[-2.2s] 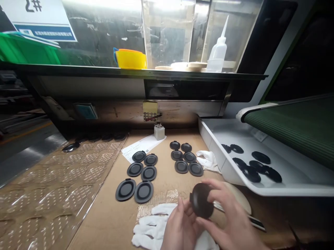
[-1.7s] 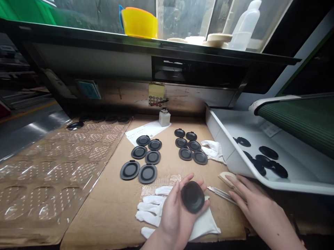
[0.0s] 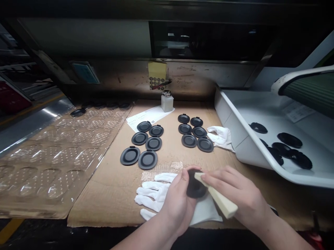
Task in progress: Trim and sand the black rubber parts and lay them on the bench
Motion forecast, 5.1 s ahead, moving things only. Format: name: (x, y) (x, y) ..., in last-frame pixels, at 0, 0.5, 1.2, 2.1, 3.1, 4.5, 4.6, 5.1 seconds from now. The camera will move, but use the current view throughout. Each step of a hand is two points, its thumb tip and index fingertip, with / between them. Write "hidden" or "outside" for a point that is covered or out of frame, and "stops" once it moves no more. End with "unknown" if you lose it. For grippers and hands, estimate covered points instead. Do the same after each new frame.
cream half-round sanding pad: (217, 195) (229, 198) (205, 215) (206, 196) (230, 204) (223, 201) (220, 199) (227, 218)
left hand: (185, 170)/(199, 169) (185, 170)/(199, 170) (180, 168)/(198, 170) (183, 167)/(200, 171) (187, 170)/(205, 171) (190, 171)/(207, 175) (188, 171)/(205, 174) (189, 170)/(205, 172)
right hand: (216, 192)/(204, 178) (226, 206)/(214, 191) (202, 204)/(192, 194) (204, 194)/(195, 183) (224, 204)/(214, 192) (210, 199)/(203, 198) (206, 197)/(201, 195) (223, 210)/(211, 196)

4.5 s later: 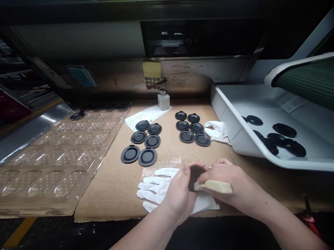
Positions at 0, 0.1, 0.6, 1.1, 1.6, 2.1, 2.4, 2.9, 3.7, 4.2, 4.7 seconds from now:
black oval rubber part: (195, 178) (195, 177) (196, 177) (196, 177) (195, 177) (194, 177) (193, 175) (192, 175) (186, 172) stops
cream half-round sanding pad: (214, 186) (210, 184) (218, 203) (243, 178) (224, 195) (228, 162) (226, 162) (234, 161) stops
silver and black utility knife: (244, 185) (244, 185) (244, 185) (244, 185) (244, 185) (244, 185) (244, 185) (244, 185) (199, 179) (197, 177) (197, 180)
left hand: (186, 164)/(203, 167) (185, 164)/(201, 166) (186, 164)/(201, 164) (184, 163)/(198, 162) (182, 163)/(199, 164) (180, 161)/(196, 161) (179, 162)/(193, 157) (179, 162)/(192, 161) (175, 162)/(183, 158) stops
right hand: (206, 189)/(200, 188) (203, 186)/(198, 186) (219, 198)/(207, 185) (233, 180)/(227, 170) (219, 191)/(208, 183) (235, 166)/(219, 157) (222, 174)/(219, 163) (231, 183)/(229, 170) (201, 187)/(198, 171) (201, 187)/(195, 172) (202, 188)/(195, 174)

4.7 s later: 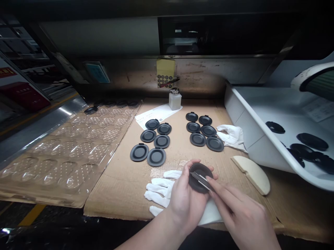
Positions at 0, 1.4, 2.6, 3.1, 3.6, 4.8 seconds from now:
black oval rubber part: (200, 178) (201, 178) (200, 145) (202, 146) stops
black oval rubber part: (297, 158) (297, 158) (297, 158) (290, 152) (267, 195) (205, 184)
cream half-round sanding pad: (253, 174) (253, 174) (253, 174) (253, 174) hidden (244, 208)
silver and black utility knife: (209, 187) (238, 176) (251, 187) stops
left hand: (187, 165)/(196, 162) (188, 165)/(202, 168) (204, 168)/(200, 165) unknown
right hand: (216, 197)/(208, 180) (240, 197)/(232, 183) (209, 142)/(211, 142) (282, 149)/(287, 142) (276, 203)/(254, 163) (250, 212)/(235, 197)

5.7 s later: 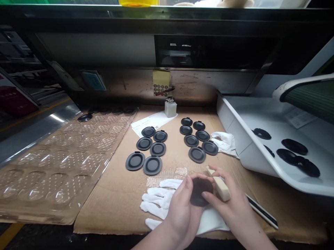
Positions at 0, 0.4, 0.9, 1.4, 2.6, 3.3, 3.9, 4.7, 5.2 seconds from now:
cream half-round sanding pad: (220, 185) (252, 178) (226, 204) (230, 204) (235, 231) (218, 233) (207, 192) (216, 199) (226, 208)
left hand: (188, 177)/(205, 179) (186, 176)/(199, 176) (189, 176)/(202, 177) (190, 176)/(203, 177) (192, 176)/(204, 177) (181, 173)/(204, 177) (184, 174)/(206, 176) (184, 173)/(204, 177) (190, 175)/(212, 183)
right hand: (205, 190)/(211, 175) (238, 181)/(239, 172) (223, 196)/(211, 186) (226, 201)/(215, 191) (226, 221)/(216, 213) (213, 225)/(205, 217) (204, 191)/(202, 181) (214, 197)/(208, 194) (221, 204)/(217, 209)

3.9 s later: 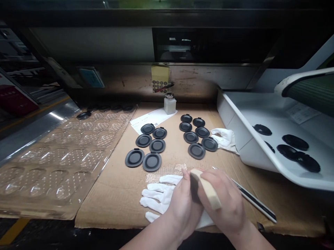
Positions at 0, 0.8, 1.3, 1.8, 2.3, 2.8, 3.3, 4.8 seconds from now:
black oval rubber part: (195, 187) (198, 189) (204, 191) (202, 188) (203, 190) (205, 191) (202, 190) (195, 181)
cream half-round sanding pad: (207, 188) (216, 194) (226, 204) (239, 208) (251, 188) (230, 199) (266, 203) (253, 179)
silver and black utility knife: (247, 195) (247, 195) (247, 195) (247, 195) (247, 195) (247, 195) (247, 195) (210, 191)
left hand: (183, 170)/(206, 172) (183, 169)/(204, 173) (190, 172)/(212, 179) (190, 171)/(207, 173) (190, 171)/(204, 169) (192, 173)/(208, 175) (188, 172)/(205, 172) (181, 171)/(193, 164)
right hand: (203, 187)/(202, 177) (213, 192)/(208, 190) (220, 200)/(216, 205) (233, 206)/(229, 194) (242, 191)/(239, 182) (228, 193)/(217, 187) (258, 202)/(254, 189) (210, 201)/(206, 182)

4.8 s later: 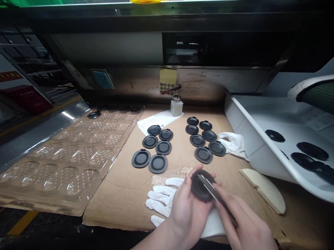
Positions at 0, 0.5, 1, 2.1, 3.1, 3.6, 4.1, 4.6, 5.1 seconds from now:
black oval rubber part: (202, 185) (202, 185) (203, 185) (217, 123) (218, 130) stops
black oval rubber part: hidden hidden hidden hidden (250, 176) (201, 188) stops
silver and black utility knife: (217, 197) (215, 197) (213, 197) (228, 184) (228, 184) (234, 185) (241, 186) (216, 198) (214, 198)
left hand: (188, 174)/(200, 168) (189, 174)/(199, 168) (189, 173)/(200, 167) (204, 177)/(211, 176) unknown
right hand: (219, 207)/(214, 187) (217, 205)/(211, 186) (217, 208)/(209, 189) (217, 118)/(222, 117) unknown

